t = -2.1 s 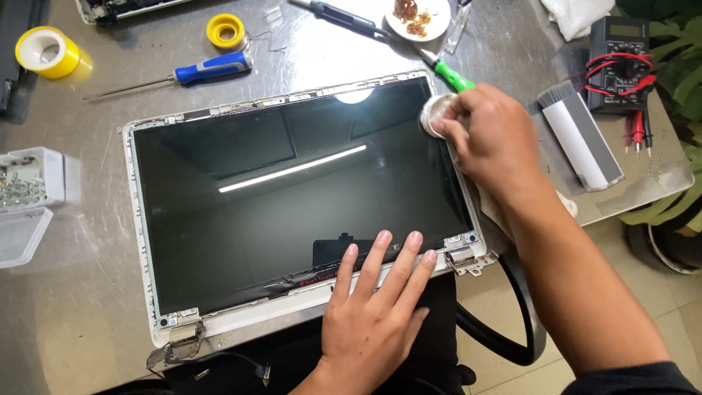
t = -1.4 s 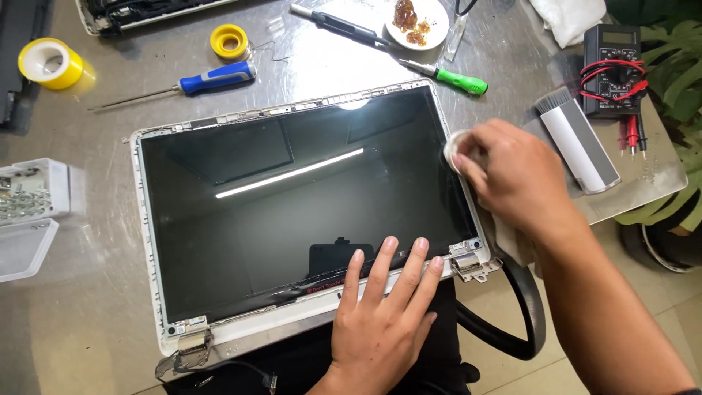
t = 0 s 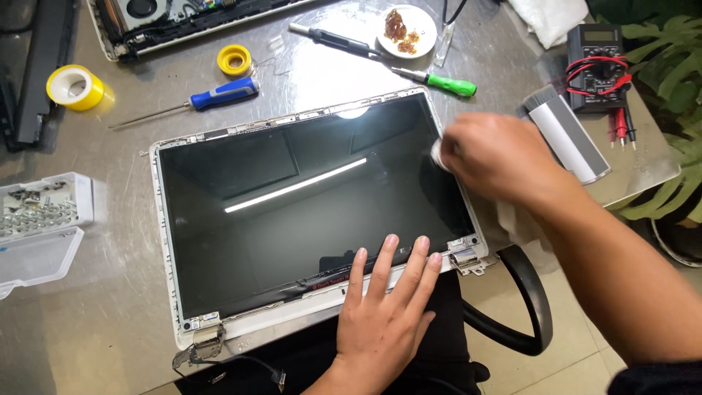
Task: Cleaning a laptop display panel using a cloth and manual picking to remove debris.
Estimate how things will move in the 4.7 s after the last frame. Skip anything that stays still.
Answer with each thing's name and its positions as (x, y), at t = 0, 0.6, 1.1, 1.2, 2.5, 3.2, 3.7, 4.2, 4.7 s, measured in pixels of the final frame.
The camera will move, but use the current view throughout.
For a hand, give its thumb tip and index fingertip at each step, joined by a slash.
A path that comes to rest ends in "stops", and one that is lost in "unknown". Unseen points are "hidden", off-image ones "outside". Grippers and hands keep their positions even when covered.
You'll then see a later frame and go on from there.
stained white cloth: (494, 203) (465, 215) (465, 185) (487, 181) (423, 169) (352, 196) (270, 241) (204, 245) (195, 253)
left hand: (430, 312)/(438, 255) (430, 311)/(438, 255) (430, 313)/(437, 257) (433, 312)/(434, 258) (414, 299)/(424, 261) (415, 298)/(421, 266) (413, 290)/(422, 276) (409, 305)/(418, 283) (411, 291)/(420, 272)
right hand: (444, 154)/(453, 157) (460, 215)/(465, 215) (393, 136)/(397, 135) (396, 179)/(400, 178) (330, 195)/(336, 193) (275, 252)/(278, 243) (190, 308)/(198, 299) (191, 348)/(186, 336) (182, 342)/(195, 324)

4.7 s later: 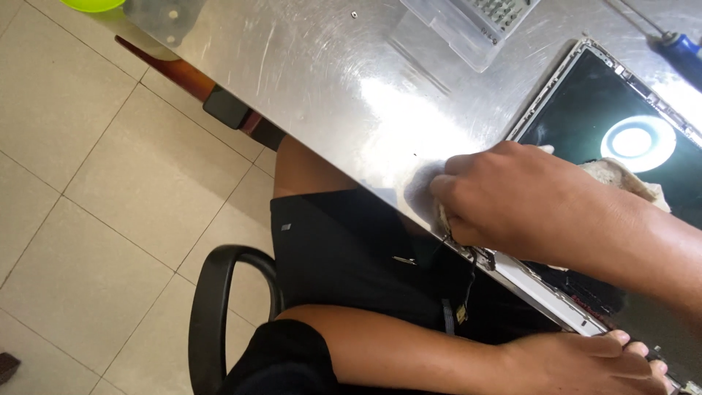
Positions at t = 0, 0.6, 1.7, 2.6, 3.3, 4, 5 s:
stained white cloth: (581, 178) (563, 230) outside outside (608, 210) (697, 265) outside
left hand: (625, 381)/(659, 383) (631, 378)/(659, 368) (658, 394)/(683, 385) outside outside outside outside
right hand: (456, 214)/(463, 209) (483, 203)/(479, 199) (683, 292)/(681, 271) outside (556, 232)/(524, 196) (665, 248)/(649, 208) outside

